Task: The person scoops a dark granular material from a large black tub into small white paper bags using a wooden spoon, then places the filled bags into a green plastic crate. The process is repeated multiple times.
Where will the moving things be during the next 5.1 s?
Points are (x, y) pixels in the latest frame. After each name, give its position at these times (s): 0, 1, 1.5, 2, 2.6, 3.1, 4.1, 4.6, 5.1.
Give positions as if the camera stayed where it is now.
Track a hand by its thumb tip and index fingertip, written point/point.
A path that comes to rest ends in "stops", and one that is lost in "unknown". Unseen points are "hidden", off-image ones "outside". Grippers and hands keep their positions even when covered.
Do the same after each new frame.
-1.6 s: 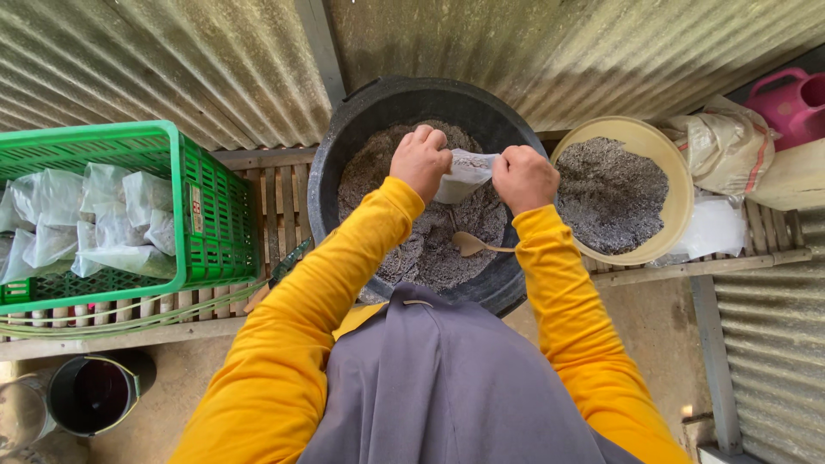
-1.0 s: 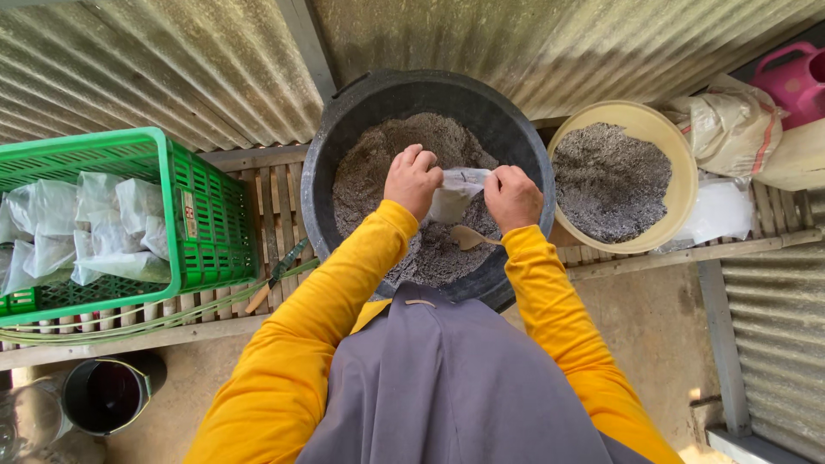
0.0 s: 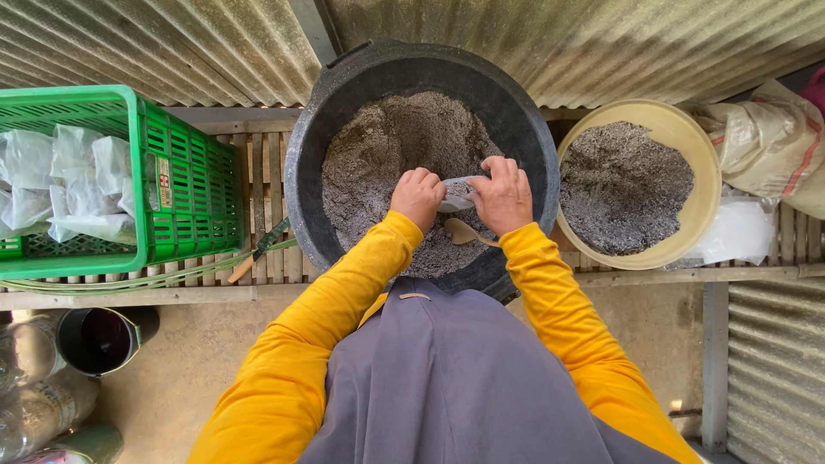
filled translucent white bag: (458, 193) (462, 190) (464, 194) (458, 191) (450, 195) (422, 198) outside outside outside
left hand: (439, 198)/(440, 193) (448, 213)/(446, 172) (455, 189)/(451, 182) (450, 195)/(449, 180) (437, 196)/(439, 191) (422, 186)/(426, 183) (58, 220)/(51, 217) outside outside
right hand: (469, 194)/(471, 184) (476, 196)/(474, 189) (480, 192)/(478, 189) (472, 206)/(471, 191) (470, 200)/(471, 196) (461, 182)/(461, 178) (117, 163)/(109, 157) outside outside

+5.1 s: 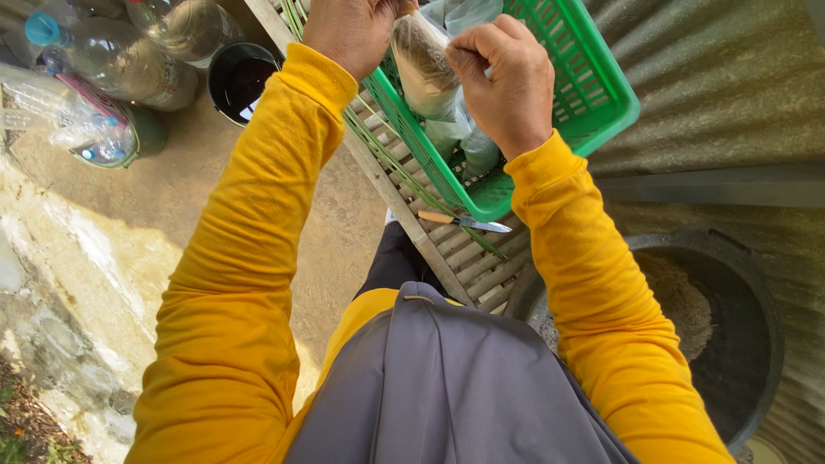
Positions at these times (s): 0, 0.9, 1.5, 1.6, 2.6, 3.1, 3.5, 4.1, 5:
filled translucent white bag: (425, 64) (453, 103) (472, 117) (473, 118) (487, 112) (487, 112) (487, 112) hidden hidden
left hand: outside/(409, 2) (438, 75)/(440, 70) (454, 82)/(454, 77) (455, 84)/(455, 77) (455, 54)/(467, 33) (550, 83)/(564, 32) (634, 217)/(663, 176) (590, 394)/(630, 380) outside
right hand: (448, 50)/(457, 47) (462, 123)/(464, 120) (472, 133)/(475, 130) (473, 133)/(476, 130) (509, 145)/(528, 132) (591, 186)/(627, 178) (639, 303)/(669, 311) (590, 449)/outside outside

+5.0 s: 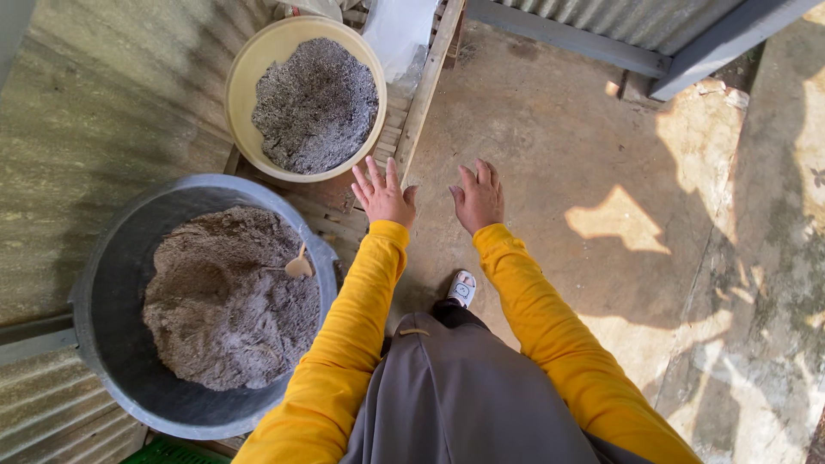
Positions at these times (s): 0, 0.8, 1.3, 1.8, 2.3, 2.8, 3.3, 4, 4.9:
translucent white bag: hidden hidden (428, 6) (428, 6) outside outside outside outside (267, 204)
left hand: (415, 188)/(390, 158) (458, 111)/(446, 79) (450, 62)/(437, 39) (409, 15)/(379, 22) (409, 24)/(396, 28) outside/(415, 1) outside (352, 27)/(352, 28) (259, 288)/(262, 285)
right hand: (452, 188)/(462, 167) (476, 91)/(481, 71) (463, 30)/(460, 8) (437, 1)/outside outside outside outside (360, 15)/(362, 10) (263, 277)/(259, 274)

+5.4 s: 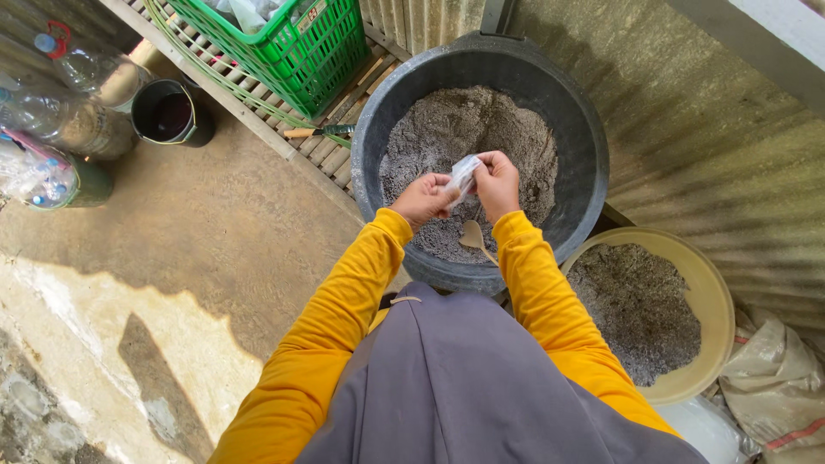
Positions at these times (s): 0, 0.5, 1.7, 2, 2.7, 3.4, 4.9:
translucent white bag: (462, 178) (448, 161) (424, 182) (432, 161) (440, 151) (455, 140) (461, 166)
wooden spoon: (476, 238) (476, 238) (476, 238) hidden hidden (475, 227) (504, 182)
left hand: (452, 187)/(455, 186) (436, 147)/(442, 153) (427, 157)/(435, 155) (425, 155)/(436, 146) (434, 155)/(443, 147) (443, 148)/(443, 133) (452, 166)/(466, 151)
right hand: (474, 165)/(471, 163) (450, 169)/(447, 164) (436, 179)/(435, 161) (447, 170)/(445, 162) (453, 181)/(442, 159) (479, 248)/(489, 249) (518, 214)/(515, 206)

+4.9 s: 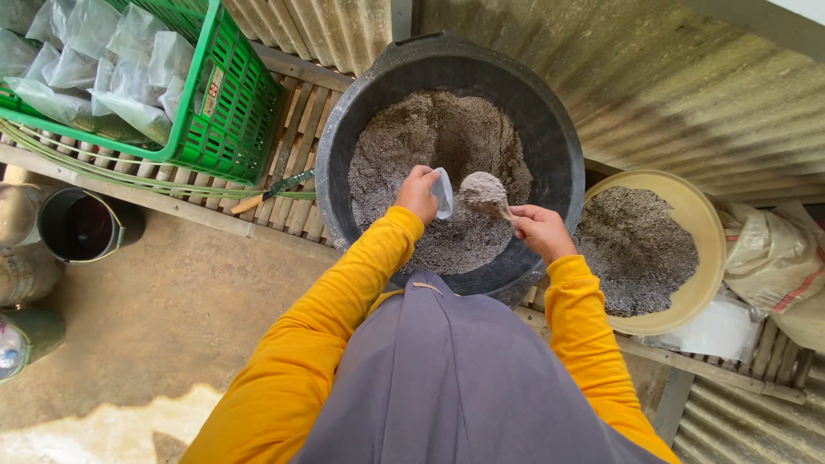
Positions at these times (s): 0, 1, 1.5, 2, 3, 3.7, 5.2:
translucent white bag: (441, 193) (433, 197) (428, 199) (426, 194) (441, 192) (406, 188) (435, 185)
wooden spoon: (489, 195) (496, 216) (500, 226) (478, 249) (458, 197) (447, 185) (480, 199)
left hand: (429, 194)/(439, 174) (446, 196)/(444, 188) (416, 200)/(424, 179) (413, 193)/(420, 170) (426, 198)/(435, 175) (392, 191)/(387, 169) (423, 191)/(430, 170)
right hand: (512, 222)/(505, 212) (449, 205)/(450, 207) (518, 225)/(521, 221) (485, 259)/(494, 254) (480, 218)/(476, 206) (456, 222)/(464, 198) (507, 226)/(498, 213)

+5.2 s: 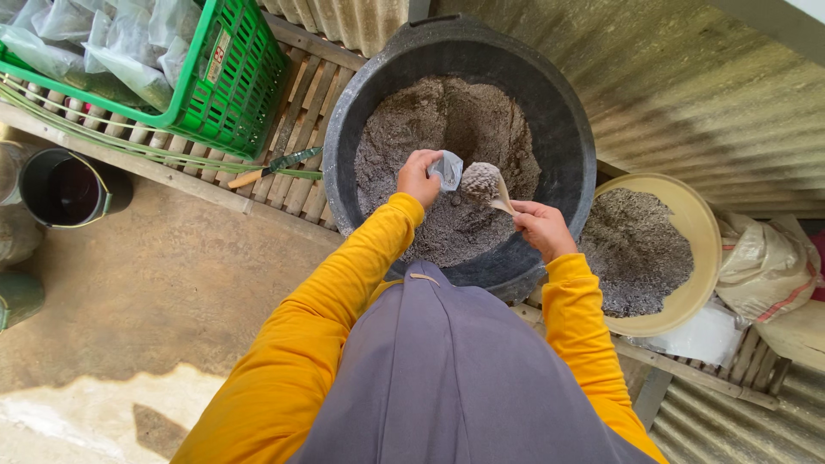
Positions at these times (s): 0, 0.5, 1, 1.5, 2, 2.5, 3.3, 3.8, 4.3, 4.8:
wooden spoon: (490, 188) (457, 176) (454, 147) (451, 126) (488, 186) (475, 208) (479, 228) (474, 179) stops
left hand: (433, 175)/(442, 155) (435, 175)/(440, 152) (421, 175)/(422, 148) (416, 181)/(422, 158) (413, 176)/(417, 151) (416, 184)/(424, 160) (428, 182)/(438, 160) (440, 182)/(449, 158) (442, 188)/(455, 165) (431, 188)/(440, 163)
right hand: (515, 217)/(507, 204) (467, 202)/(468, 186) (462, 192)/(473, 173) (454, 167)/(457, 169) (497, 205)/(502, 195) (486, 226)/(487, 217) (509, 241)/(503, 235) (499, 205)/(493, 197) (467, 183)/(466, 185) (505, 174)/(509, 177)

